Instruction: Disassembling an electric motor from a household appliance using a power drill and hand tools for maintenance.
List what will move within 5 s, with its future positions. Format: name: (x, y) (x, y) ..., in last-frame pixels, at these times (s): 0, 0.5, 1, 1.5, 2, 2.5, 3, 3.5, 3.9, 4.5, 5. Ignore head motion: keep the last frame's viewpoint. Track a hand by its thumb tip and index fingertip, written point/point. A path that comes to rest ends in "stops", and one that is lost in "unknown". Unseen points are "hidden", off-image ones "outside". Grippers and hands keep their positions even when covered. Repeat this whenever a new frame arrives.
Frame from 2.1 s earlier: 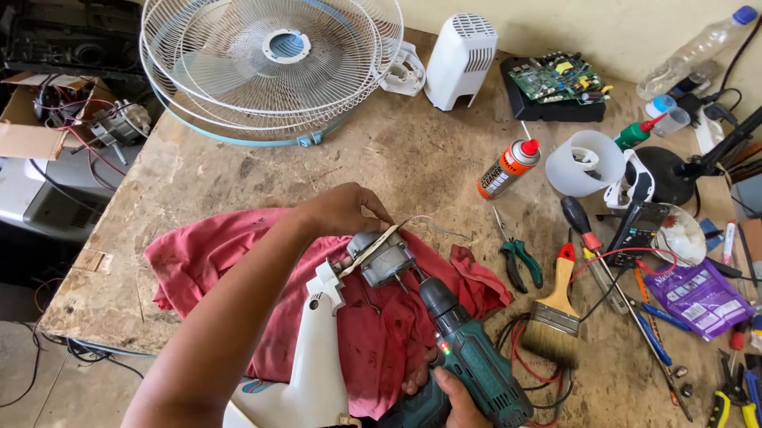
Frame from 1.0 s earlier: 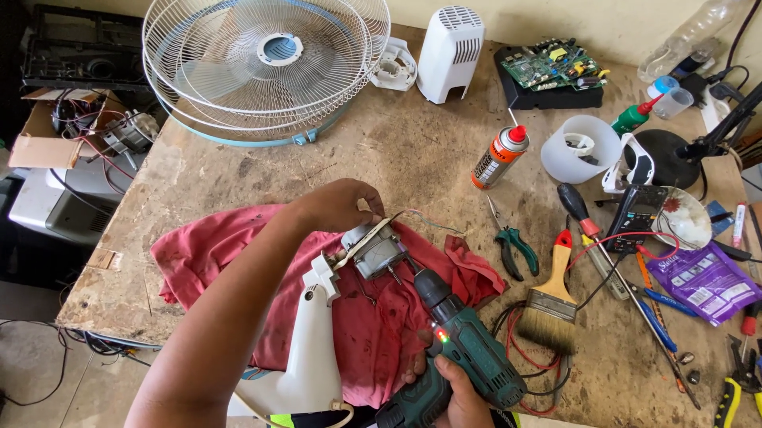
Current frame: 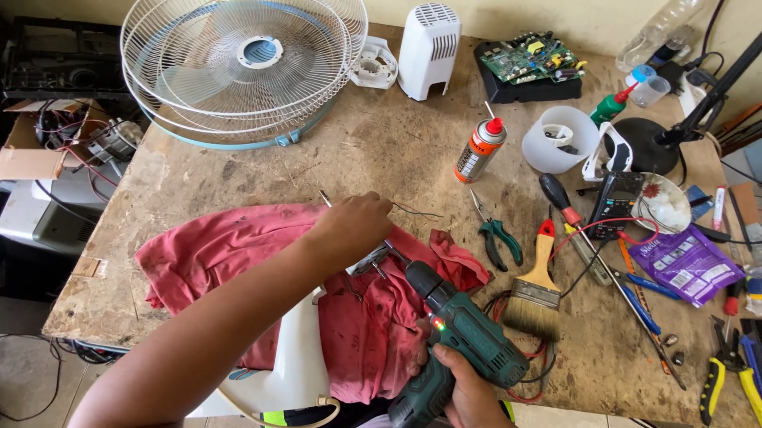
green cordless drill: (466, 333) (517, 345) (514, 365) (543, 375) (475, 382) (413, 362) (410, 362) (408, 341) (432, 314) (429, 330) (427, 331)
fan motor on white stand: (366, 257) (352, 251) (352, 239) (352, 239) (359, 241) (362, 234) (365, 234) stops
purple screwdriver bit: (399, 254) (446, 268) (471, 279) (475, 278) (409, 286) (354, 278) (352, 277) (342, 261) (346, 257) stops
left hand: (371, 231)/(376, 230) (388, 239)/(380, 244) (435, 242)/(441, 228) (422, 239)/(442, 222) (361, 281)/(336, 215) (364, 269)/(332, 217) (363, 270)/(332, 217) (356, 265)/(325, 211) (355, 269)/(322, 217) (356, 266)/(332, 224) (356, 265)/(329, 221)
right hand: (436, 346)/(426, 326) (499, 371)/(499, 336) (519, 396)/(521, 334) (554, 371)/(555, 352) (500, 385)/(487, 356) (424, 357)/(417, 321) (421, 359)/(414, 323) (412, 354)/(405, 318) (409, 343)/(408, 323) (401, 346)/(404, 337) (392, 351)/(399, 336)

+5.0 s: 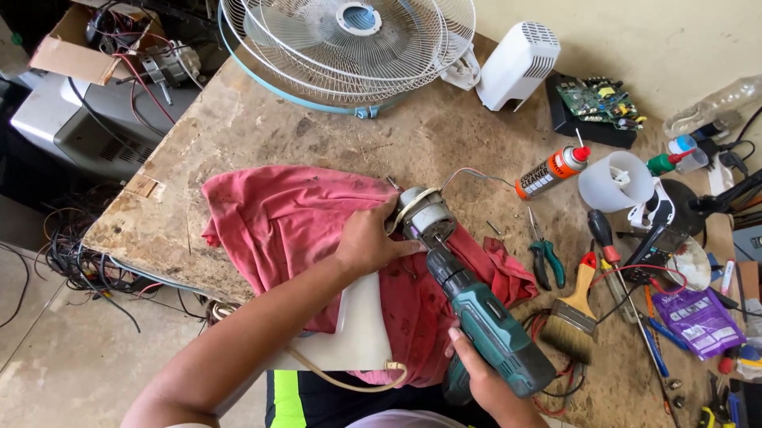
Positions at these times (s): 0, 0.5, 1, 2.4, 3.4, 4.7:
left hand: (426, 246)/(400, 198) (425, 245)/(400, 209) (409, 267)/(429, 188) (452, 198)/(465, 181) (449, 198)/(460, 167) (454, 205)/(462, 164)
right hand: (451, 335)/(455, 323) (447, 335)/(446, 353) (451, 333)/(457, 320) (454, 355)/(459, 333) (454, 328)/(486, 309) (450, 335)/(474, 320)

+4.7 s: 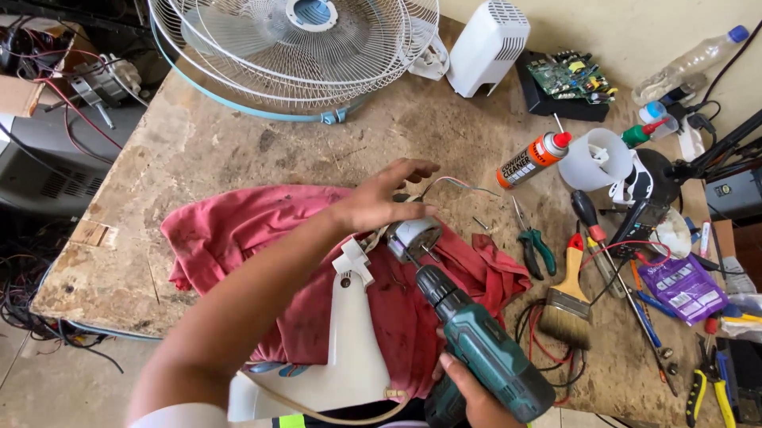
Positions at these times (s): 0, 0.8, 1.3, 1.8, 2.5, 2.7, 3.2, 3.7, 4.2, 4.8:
green cordless drill: (481, 345) (487, 344) (487, 348) (463, 370) (573, 400) (590, 417) outside (543, 396) (491, 385) (473, 364)
green-handled needle-nose pliers: (531, 240) (531, 240) (531, 240) (531, 240) (532, 251) (523, 254) (535, 218) (319, 247) (316, 260) (327, 273)
purple screwdriver bit: (411, 257) (414, 260) (419, 265) (399, 283) (523, 297) (542, 302) (535, 307) (448, 290) (429, 282) (407, 268)
left hand: (437, 224)/(440, 174) (432, 203)/(435, 212) (395, 223)/(403, 211) (390, 253)/(392, 241) (505, 262)/(543, 252) (505, 251)/(533, 255) (533, 226)/(542, 162) (313, 241)/(296, 240) (309, 259)/(293, 275) (323, 263)/(305, 289)
right hand: (447, 353)/(469, 331) (449, 354)/(462, 338) (458, 363)/(436, 342) (441, 389)/(420, 363) (541, 408)/(546, 387) (562, 413)/(556, 393) outside/(537, 422) (506, 408)/(497, 418) (510, 376)/(498, 351) (484, 363)/(473, 330)

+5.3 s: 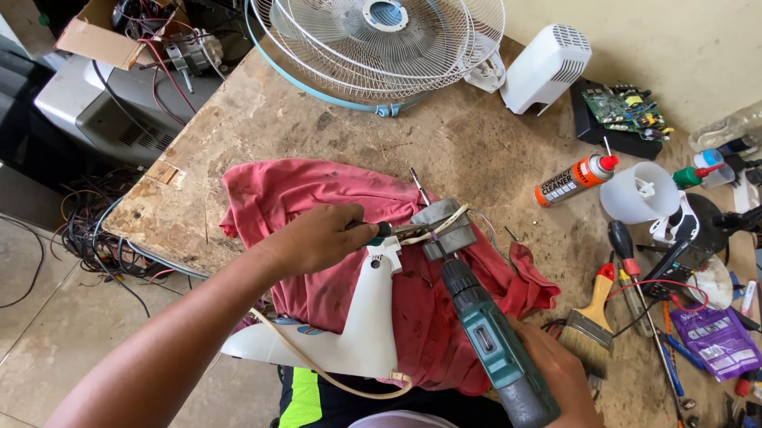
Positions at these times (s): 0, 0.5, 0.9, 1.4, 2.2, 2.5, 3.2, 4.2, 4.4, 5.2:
green cordless drill: (492, 344) (492, 360) (491, 361) (491, 338) (508, 325) (508, 324) (501, 340) (522, 377) (520, 359) (569, 364)
green-handled needle-nose pliers: (381, 232) (378, 242) (386, 238) (369, 232) (366, 231) (367, 230) (370, 229) (372, 241) (370, 243) (368, 253)
purple screwdriver bit: (439, 246) (446, 263) (439, 267) (433, 244) (439, 242) (441, 241) (445, 253) (438, 283) stops
left hand: (378, 225)/(353, 244) (374, 243)/(360, 254) (396, 246)/(386, 244) (385, 228)/(364, 241) (382, 236)/(373, 228) (383, 237)/(365, 241) (384, 238)/(364, 241) (377, 255)/(359, 258) (377, 255)/(358, 258) (369, 271)/(353, 270)
right hand: (491, 382)/(502, 318) (515, 351)/(506, 324) (513, 342)/(499, 317) (497, 331)/(492, 303) (500, 336)/(499, 312) (488, 332)/(494, 321) (482, 344)/(493, 341) (548, 360)/(532, 340) (563, 354)/(534, 325) (432, 244)/(441, 237)

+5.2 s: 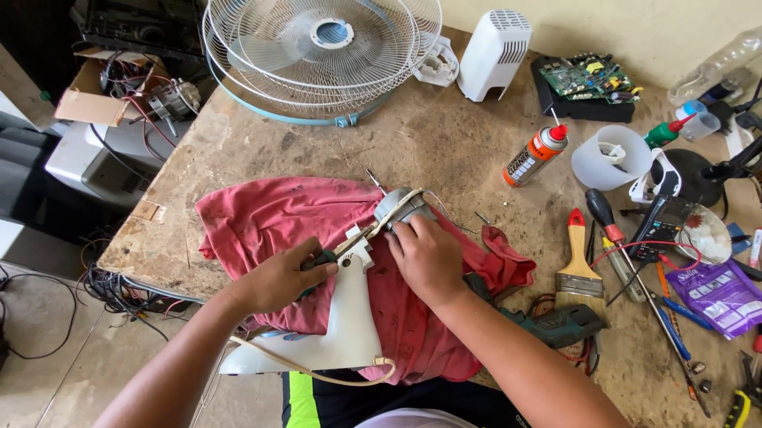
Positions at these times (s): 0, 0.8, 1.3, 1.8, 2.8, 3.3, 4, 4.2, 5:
green cordless drill: (524, 325) (524, 325) (524, 325) (524, 325) (511, 350) (536, 330) (517, 330) (515, 328) (521, 343)
fan motor on white stand: (404, 210) (420, 223) stops
green-handled needle-nose pliers: (327, 256) (443, 171) (455, 194) (456, 183) (463, 189) stops
purple screwdriver bit: (409, 276) (409, 276) (409, 276) (404, 270) (502, 248) (598, 270) (526, 312) (515, 313) (548, 344)
left hand: (329, 271)/(318, 273) (448, 189)/(428, 171) (448, 204)/(444, 189) (450, 176)/(455, 164) (507, 313)/(464, 298) (550, 349)/(511, 301) (530, 357)/(498, 298) (525, 356)/(495, 302) (540, 362)/(531, 340)
right hand: (390, 238)/(397, 230) (498, 212)/(499, 209) (510, 229)/(508, 226) (424, 279)/(424, 276) (506, 255)/(495, 257) (605, 285)/(586, 277) (547, 352)/(534, 302) (590, 352)/(577, 325) (508, 365)/(532, 334)

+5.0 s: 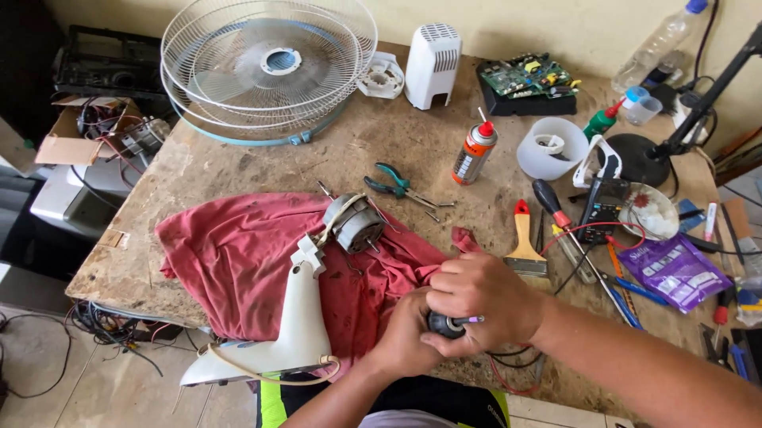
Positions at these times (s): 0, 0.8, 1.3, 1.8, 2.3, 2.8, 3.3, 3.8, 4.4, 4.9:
green cordless drill: (443, 321) (495, 349) (576, 335) (577, 328) stops
green-handled needle-nose pliers: (400, 188) (400, 188) (413, 199) (406, 210) (442, 210) (455, 217) (432, 189) (430, 200) (436, 206) (436, 206)
orange contact cleaner spray can: (474, 153) (474, 153) (474, 153) (474, 153) (504, 148) (524, 97) (526, 106) stops
purple screwdriver bit: (470, 320) (478, 261) (576, 259) hidden hidden hidden hidden hidden hidden hidden
small metal screw: (433, 216) (433, 216) (433, 216) (433, 216) (433, 216) (433, 216) (433, 216) (474, 220) stops
small metal screw: (446, 204) (446, 204) (446, 204) (446, 204) (446, 204) (446, 204) (446, 204) (474, 212) (477, 211) (481, 210)
left hand: (461, 337)/(455, 318) (463, 265)/(451, 246) (393, 193)/(398, 192) (405, 198)/(411, 209) (431, 216)/(438, 223) (451, 231)/(455, 227) (419, 194)/(423, 187) (423, 206)/(424, 205) (408, 219)/(409, 207) (147, 372)/(188, 372)
right hand: (424, 341)/(448, 310) (522, 381)/(518, 315) (594, 375)/(610, 314) (482, 180)/(522, 137) (496, 151)/(522, 131) (516, 95)/(541, 87) (486, 157)/(482, 151) (477, 222)/(469, 214) (476, 222)/(471, 217) (341, 298)/(286, 283)

